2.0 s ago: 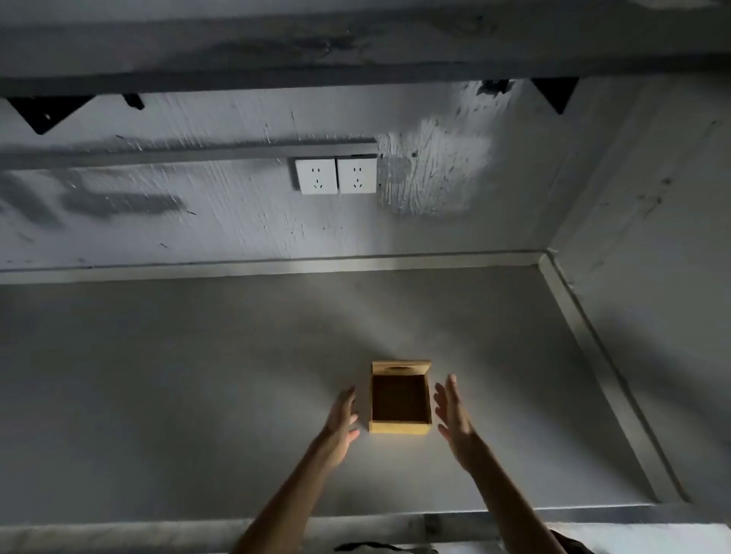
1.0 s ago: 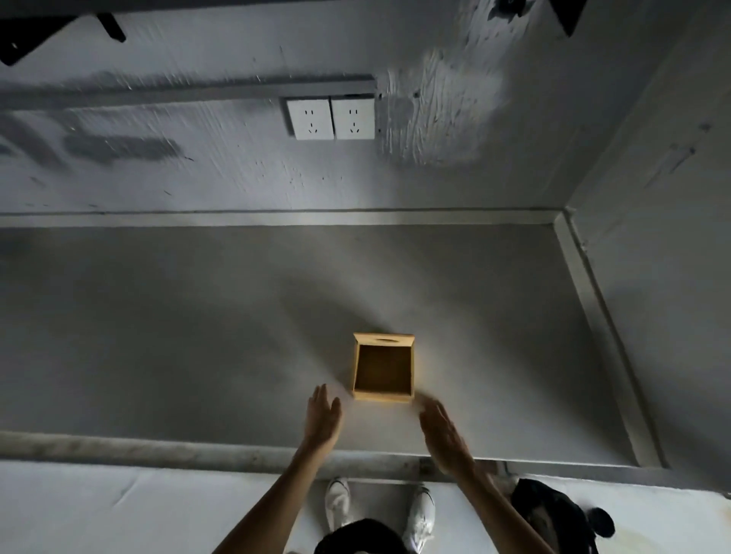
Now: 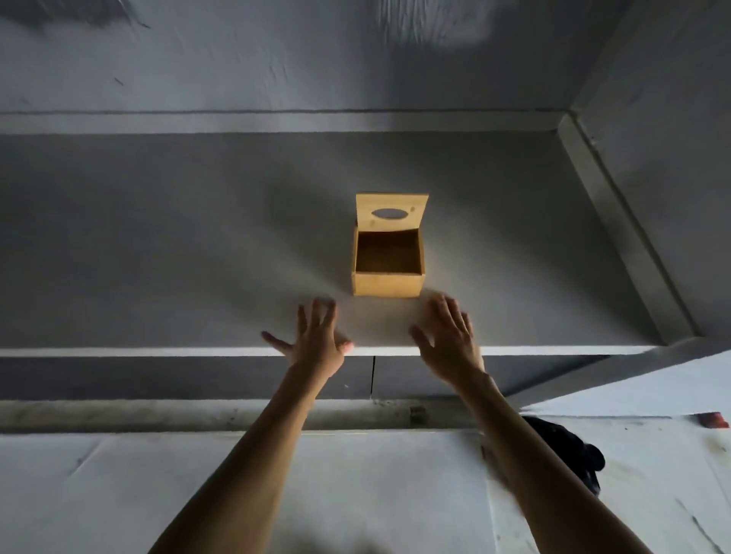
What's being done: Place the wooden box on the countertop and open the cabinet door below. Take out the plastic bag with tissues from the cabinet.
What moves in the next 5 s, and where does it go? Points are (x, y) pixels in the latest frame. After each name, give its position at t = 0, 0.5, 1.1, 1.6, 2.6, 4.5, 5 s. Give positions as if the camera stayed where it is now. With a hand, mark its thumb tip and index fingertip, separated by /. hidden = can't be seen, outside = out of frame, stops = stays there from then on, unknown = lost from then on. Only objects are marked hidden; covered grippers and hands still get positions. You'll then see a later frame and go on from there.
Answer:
dark gray cabinet door: (217, 378) (217, 378) (217, 378) (255, 390) (284, 481) (143, 505) (143, 513)
left hand: (352, 341)/(334, 297) (354, 343)/(334, 323) (345, 343)/(333, 317) (360, 364)/(357, 340) (295, 486)/(304, 472) (137, 453)/(72, 472) (137, 452)/(72, 471)
right hand: (413, 330)/(428, 298) (421, 332)/(426, 318) (383, 341)/(396, 327) (377, 348)/(392, 327) (311, 515)/(277, 510) unknown

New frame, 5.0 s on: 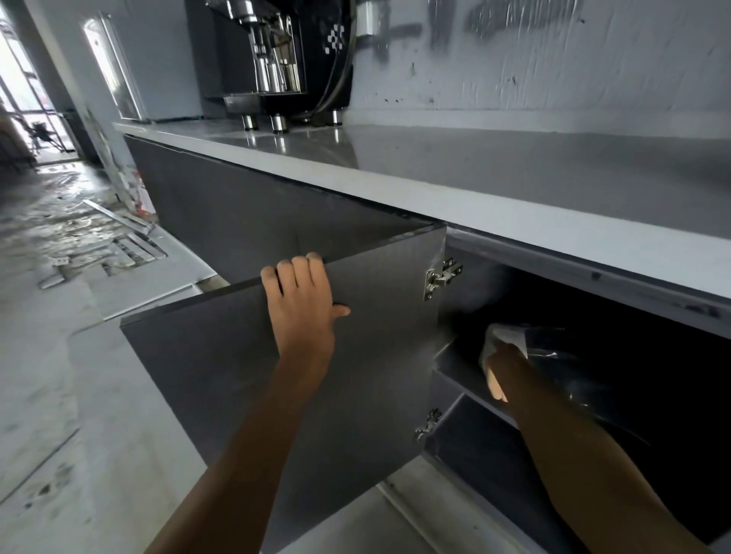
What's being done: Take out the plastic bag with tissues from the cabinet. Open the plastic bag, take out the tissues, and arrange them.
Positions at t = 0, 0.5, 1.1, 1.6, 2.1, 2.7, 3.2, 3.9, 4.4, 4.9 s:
dark gray cabinet door: (297, 386) (294, 406) (364, 480) (681, 504) (629, 439) outside outside outside hidden hidden
clear plastic bag: hidden (533, 386) outside outside outside outside hidden outside outside outside
stack of white tissues: hidden (474, 377) outside outside outside outside hidden outside outside outside
left hand: (347, 312)/(305, 265) (349, 320)/(303, 273) (382, 365)/(384, 317) (619, 321)/(522, 300) (643, 294)/(569, 293) (598, 349)/(563, 312) unknown

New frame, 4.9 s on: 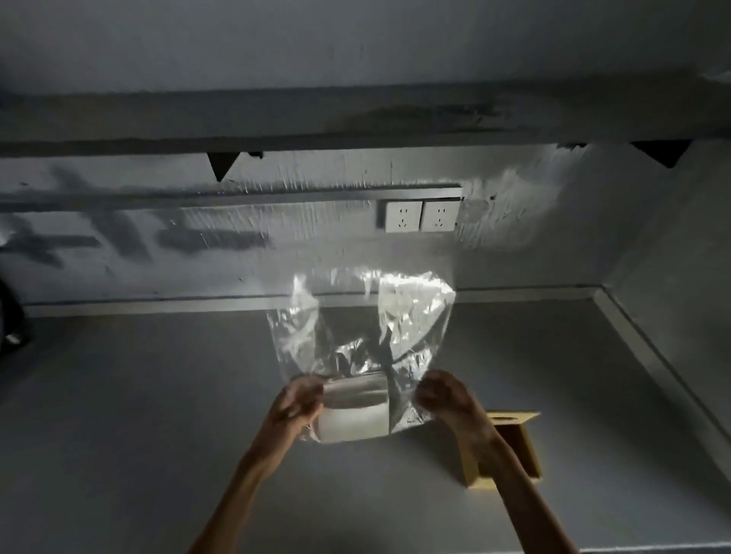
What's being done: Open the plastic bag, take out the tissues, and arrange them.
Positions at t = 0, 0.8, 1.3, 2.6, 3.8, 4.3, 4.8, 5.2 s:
clear plastic bag: (360, 348) (375, 407) (373, 435) (366, 442) (398, 445) (388, 450) (410, 450) (423, 424)
stack of white tissues: (353, 409) (363, 458) (359, 458) (359, 458) hidden hidden (353, 464) (357, 410)
left hand: (324, 409)/(321, 387) (306, 398)/(309, 381) (315, 436)/(337, 434) (349, 389)/(338, 384) (358, 391)/(351, 388) (354, 385)/(348, 387) (291, 412)/(291, 421) (267, 408)/(318, 412)
right hand: (419, 404)/(422, 382) (431, 393)/(435, 388) (378, 400)/(369, 396) (394, 437)/(368, 421) unknown

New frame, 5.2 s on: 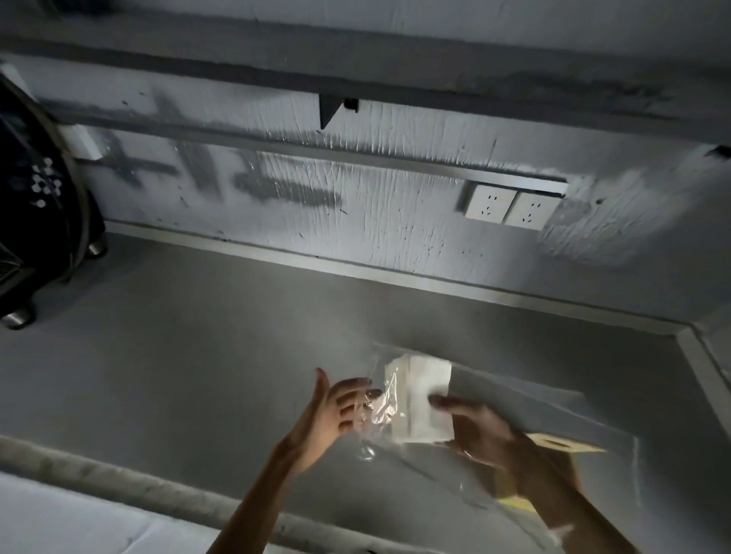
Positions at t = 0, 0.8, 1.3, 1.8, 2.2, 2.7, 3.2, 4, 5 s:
clear plastic bag: (480, 428) (430, 405) (380, 398) (390, 411) stops
stack of white tissues: (420, 399) (500, 410) (642, 435) (705, 471) outside (684, 549) outside outside (675, 538)
left hand: (324, 370)/(369, 385) (358, 370)/(361, 382) (368, 455)/(379, 457) (618, 474)/(582, 464) outside/(725, 474) outside/(663, 520) outside/(644, 510) outside/(644, 520) outside/(640, 519)
right hand: (424, 408)/(418, 408) (510, 407)/(497, 395) (651, 434)/(620, 422) (719, 485)/(685, 463) outside outside/(697, 531) outside/(687, 533) outside/(687, 542) outside/(716, 547)

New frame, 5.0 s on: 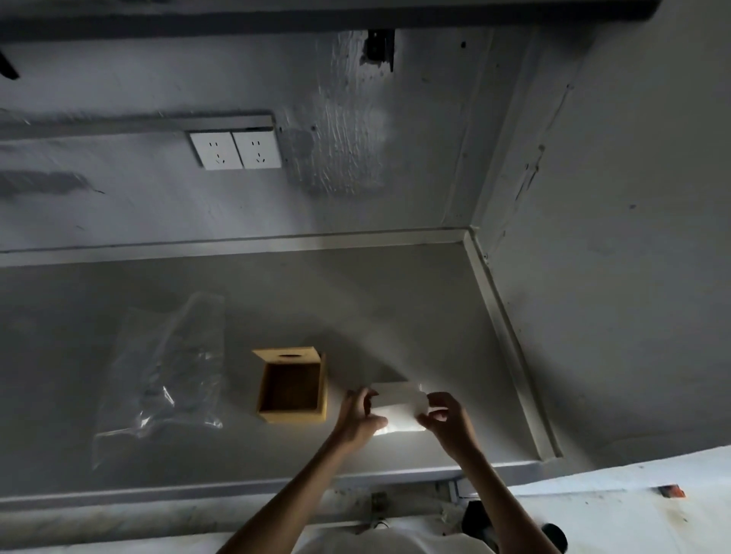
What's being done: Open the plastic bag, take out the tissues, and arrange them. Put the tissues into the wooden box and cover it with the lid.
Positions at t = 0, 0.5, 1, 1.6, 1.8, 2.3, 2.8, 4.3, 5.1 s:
stack of white tissues: hidden (388, 441) (381, 448) (386, 447) (381, 446) (341, 431) (285, 392) (291, 401) (282, 398)
left hand: (387, 425)/(379, 402) (366, 460)/(372, 437) (365, 460)/(352, 413) (373, 454)/(374, 429) (374, 456)/(375, 430) (319, 418)/(316, 401) (258, 344)/(270, 341) (261, 335)/(269, 333) (264, 333)/(271, 331)
right hand: (418, 422)/(425, 404) (402, 465)/(415, 407) (398, 464)/(392, 437) (396, 473)/(393, 440) (387, 486)/(381, 440) (343, 416)/(328, 396) (292, 380)/(275, 354) (285, 392)/(291, 382) (274, 397)/(280, 394)

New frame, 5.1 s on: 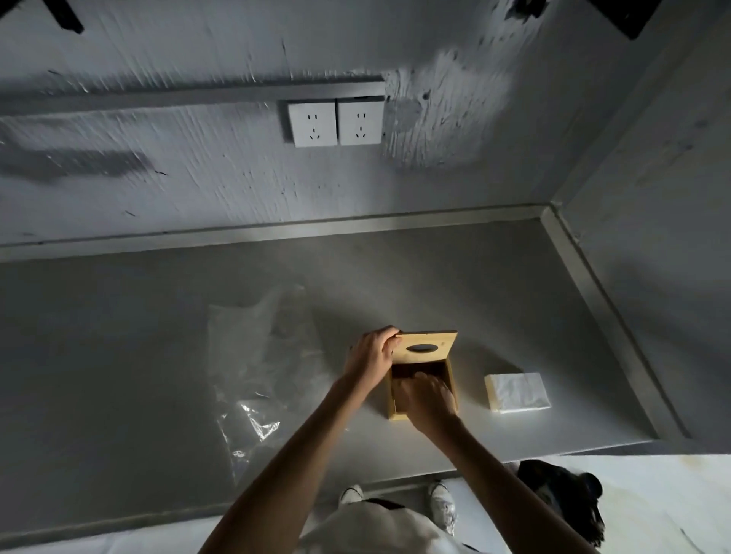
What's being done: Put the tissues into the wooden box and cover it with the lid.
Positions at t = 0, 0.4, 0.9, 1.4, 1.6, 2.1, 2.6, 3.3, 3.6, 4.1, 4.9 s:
stack of white tissues: (516, 392) (516, 392) (514, 393) (504, 390) (506, 395) (501, 389) (512, 401) (518, 402) (516, 403) (515, 394) (423, 391)
left hand: (398, 334)/(398, 330) (397, 335)/(397, 332) (491, 387)/(498, 381) (506, 404)/(485, 385) (515, 414)/(486, 385) (511, 398)/(489, 381) (520, 420)/(502, 382) (522, 415)/(518, 381) (519, 413)/(517, 386) (508, 402)/(503, 376) (402, 407)/(400, 388)
right hand: (404, 396)/(404, 391) (400, 407)/(408, 415) (546, 389)/(538, 379) (541, 399)/(540, 393) (547, 409)/(542, 388) (545, 409)/(532, 387) (549, 421)/(540, 373) (541, 424)/(550, 372) (543, 420)/(546, 368) (547, 408)/(531, 381) (428, 376)/(408, 369)

